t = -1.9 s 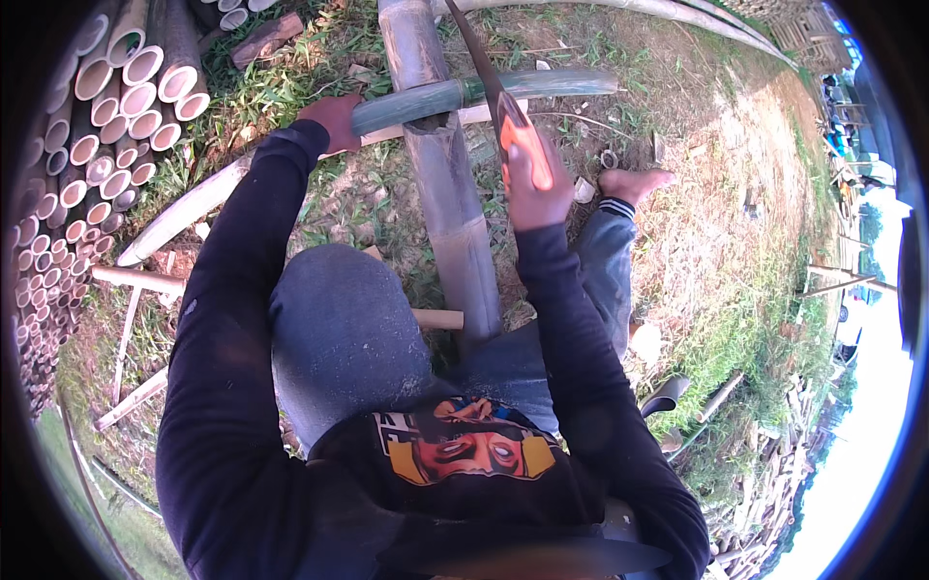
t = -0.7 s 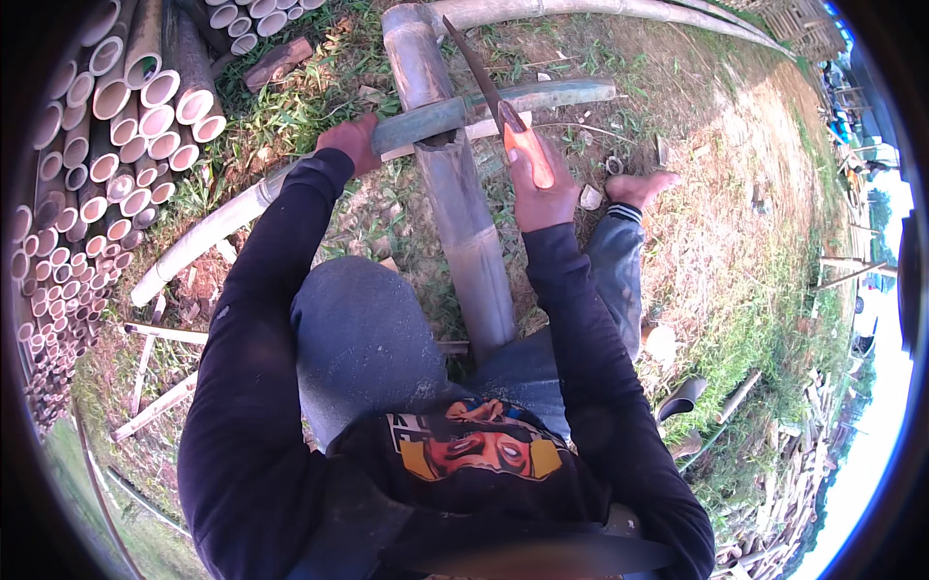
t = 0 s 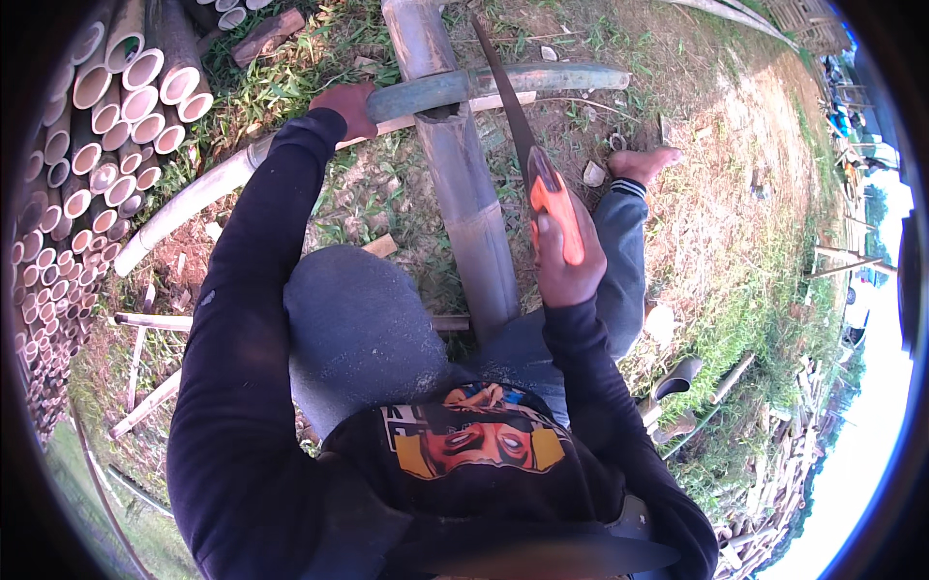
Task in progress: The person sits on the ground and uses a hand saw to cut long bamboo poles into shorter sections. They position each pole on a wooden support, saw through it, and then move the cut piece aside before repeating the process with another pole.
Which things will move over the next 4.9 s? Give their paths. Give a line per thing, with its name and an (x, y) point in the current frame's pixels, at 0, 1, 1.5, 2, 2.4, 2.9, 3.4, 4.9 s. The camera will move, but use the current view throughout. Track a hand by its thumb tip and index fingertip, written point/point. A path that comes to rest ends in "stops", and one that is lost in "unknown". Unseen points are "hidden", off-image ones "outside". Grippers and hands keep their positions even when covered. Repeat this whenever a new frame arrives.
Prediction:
hand saw with orange handle: (528, 152) (511, 88) (511, 88) (509, 81) (538, 169) (543, 181) (532, 166) (551, 194)
long green bamboo pole: (373, 106) (375, 109) (377, 108) (377, 106) (379, 105) (377, 107) (376, 106) (301, 207)
short green bamboo piece: (569, 77) (567, 69) (568, 66) (571, 67) (569, 68) (567, 69) (565, 69) (592, 58)
left hand: (370, 131)/(371, 95) (375, 133)/(371, 89) (375, 125)/(371, 95) (373, 124)/(372, 93) (374, 130)/(375, 96) (374, 131)/(377, 96) (373, 131)/(375, 95) (277, 237)/(251, 204)
right hand: (544, 224)/(561, 195) (529, 135)/(541, 115) (526, 149)/(540, 126) (527, 127)/(530, 113) (560, 234)/(568, 208) (560, 248)/(577, 212) (549, 227)/(558, 200) (532, 237)/(539, 227)

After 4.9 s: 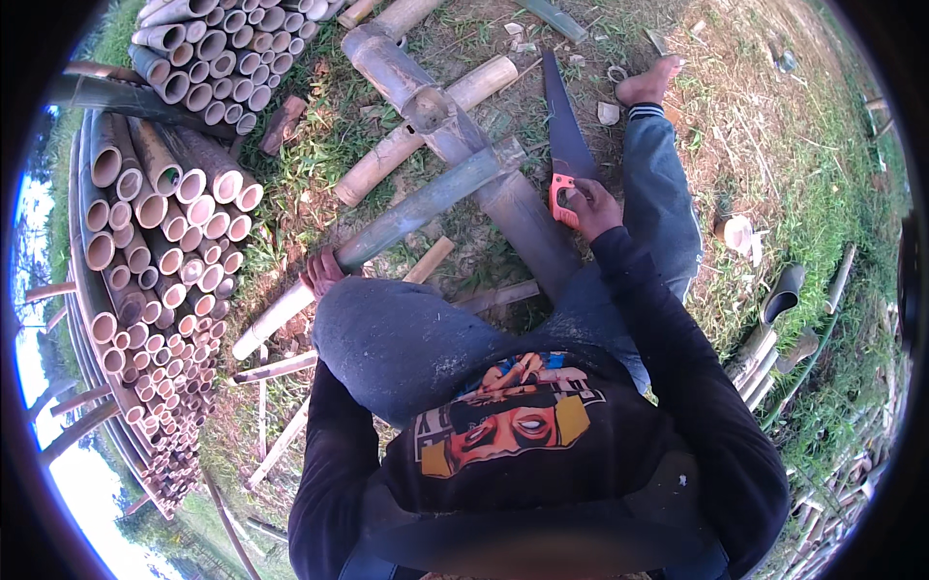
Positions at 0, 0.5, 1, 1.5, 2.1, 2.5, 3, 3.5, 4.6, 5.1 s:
long green bamboo pole: (370, 242) (435, 56) (453, 72) (472, 61) outside outside hidden hidden hidden hidden
short green bamboo piece: (552, 14) (552, 14) (552, 14) (552, 14) (552, 14) (552, 14) (552, 14) (552, 14) outside (537, 77)
left hand: (357, 273)/(326, 253) (474, 43)/(429, 11) (332, 118)/(353, 120) (473, 196)/(458, 160) (557, 131)/(498, 75) outside (322, 122)/(304, 108) (375, 244)/(366, 234) (362, 268)/(350, 262) (356, 262)/(349, 257)
right hand: (569, 191)/(575, 180) (345, 158)/(369, 135) (485, 8)/(492, 28) (484, 9)/(491, 16) (541, 258)/(561, 175) (570, 124)/(612, 69) (460, 57)/(468, 21) (561, 115)/(577, 108) (554, 15)/outside (538, 92)/(548, 50)

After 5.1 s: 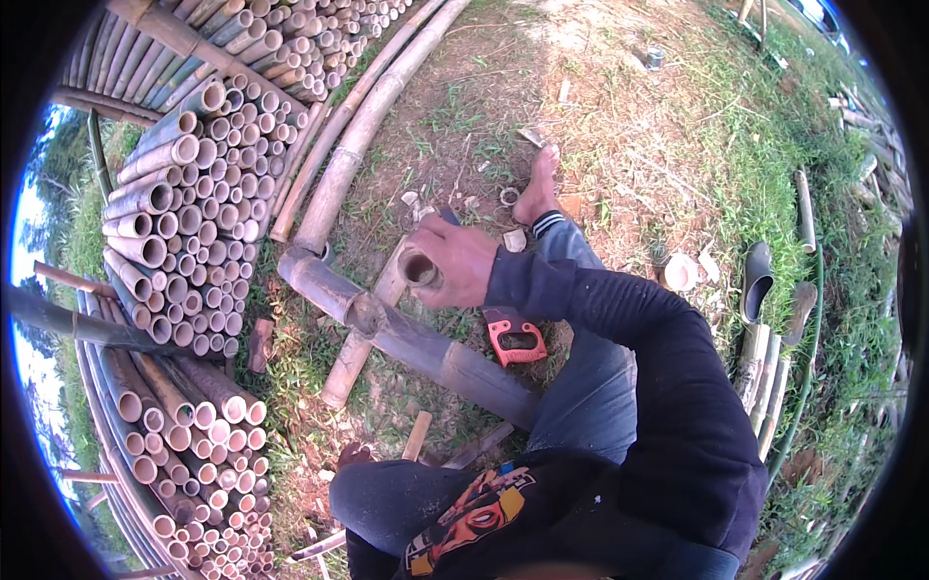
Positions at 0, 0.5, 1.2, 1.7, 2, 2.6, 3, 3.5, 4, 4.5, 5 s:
long thick tan bamboo pole: (363, 128) (363, 128) (363, 128) (363, 128) (363, 128) (363, 128) (363, 128) (363, 128) (363, 128) (345, 134) (380, 87)
left hand: (363, 447)/(357, 443) (375, 399)/(365, 395) (391, 387)/(381, 377) (394, 395)/(384, 385) (390, 403)/(380, 393) (409, 462)/(398, 457) (392, 432)/(381, 423) (352, 369)/(343, 362) (344, 346)/(334, 340) (325, 252)/(297, 227) (325, 251)/(295, 225)
right hand: (425, 290)/(417, 248) (493, 2)/outside (543, 267)/(556, 236) (554, 296)/(574, 267) (532, 266)/(557, 234) (575, 295)/(584, 261) (476, 378)/(476, 345) (477, 363)/(485, 340) (491, 315)/(502, 303) (486, 338)/(483, 321) (478, 347)/(477, 329)

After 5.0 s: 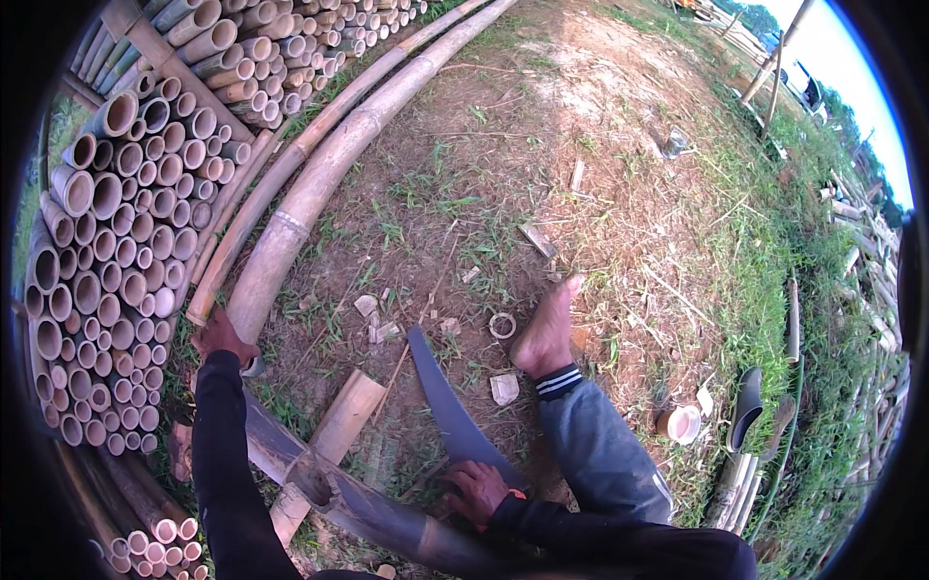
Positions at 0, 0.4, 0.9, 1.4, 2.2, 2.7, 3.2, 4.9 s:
long thick tan bamboo pole: (348, 145) (341, 168) (348, 175) (338, 202) (385, 221) (483, 177) (417, 311) (382, 293)
left hand: (252, 354)/(216, 309) (261, 348)/(227, 320) (268, 318)/(245, 304) (274, 324)/(238, 298) (343, 357)/(316, 329) (424, 410)/(412, 382) outside/(330, 554) (317, 571)/(276, 524)
right hand: (448, 499)/(446, 477) (435, 469)/(431, 446) (400, 443)/(404, 402) (392, 441)/(400, 401) (390, 429)/(397, 395) (421, 347)/(414, 345) (350, 532)/(328, 507) (354, 339)/(342, 337)

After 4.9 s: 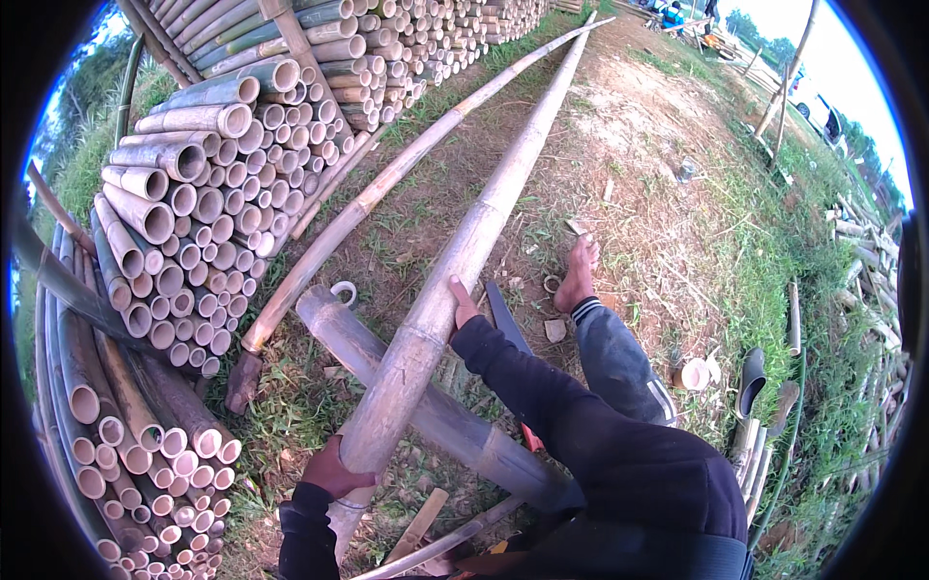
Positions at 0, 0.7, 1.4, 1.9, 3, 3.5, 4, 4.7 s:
long thick tan bamboo pole: (467, 254) (384, 406) (326, 523) (359, 451) (339, 470) (300, 566) stops
long flat bamboo measuring strip: (415, 531) (415, 531) (415, 531) (415, 531) (415, 531) (415, 531) outside outside
left hand: (377, 481)/(340, 440) outside outside (303, 578)/(312, 542) outside outside outside outside
right hand: (452, 273)/(433, 282) (313, 490)/(316, 486) (423, 498)/(418, 486) (478, 282)/(468, 299) (300, 528)/(312, 518) (396, 524)/(386, 497) (477, 498)/(465, 493) (451, 533)/(433, 524)

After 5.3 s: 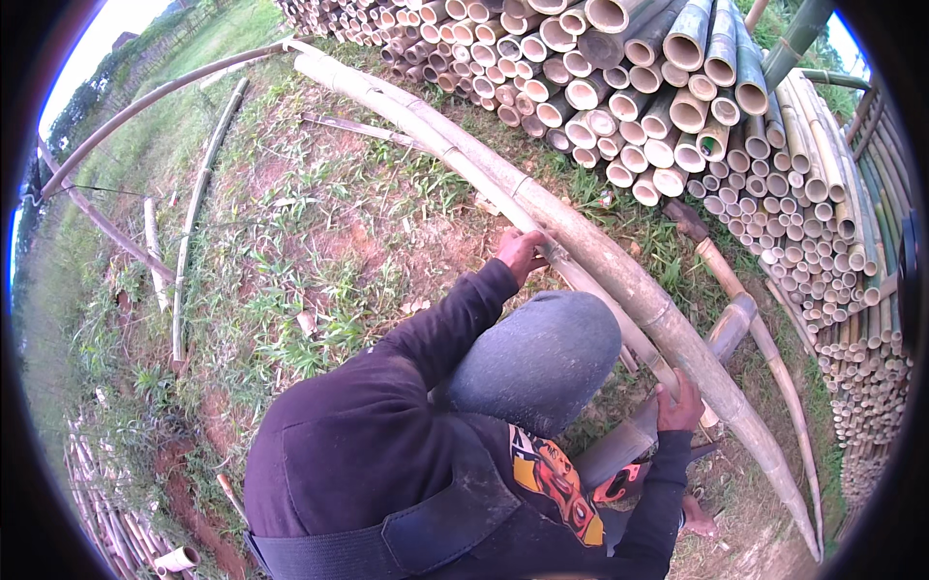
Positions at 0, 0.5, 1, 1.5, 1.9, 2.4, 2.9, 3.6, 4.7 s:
hand saw with orange handle: (639, 473) (639, 473) (639, 473) (639, 473) (660, 469) (723, 477) (713, 445) (724, 431) (726, 457)
long thick tan bamboo pole: (602, 258) (602, 258) (602, 258) (697, 371) (699, 369) (695, 369) (695, 368) (699, 372) (690, 355)
long flat bamboo measuring strip: (493, 196) (558, 230) (605, 241) (616, 255) (600, 245) (695, 339) (695, 341) (697, 344) (392, 248)
left hand: (541, 238)/(545, 229) (581, 261)/(575, 274) (664, 331)/(698, 306) (682, 350)/(695, 327) (660, 357)/(692, 327) (661, 351)/(690, 325) (661, 352)/(689, 326) (662, 353)/(691, 326) (579, 273)/(563, 280)
right hand: (659, 388)/(677, 370) (688, 373)/(706, 358) (691, 347)/(707, 332) (664, 438)/(672, 441) (599, 468)/(609, 466) (663, 485)/(672, 486) (665, 457)/(669, 455) (674, 442)/(674, 443) (674, 474)/(676, 475)

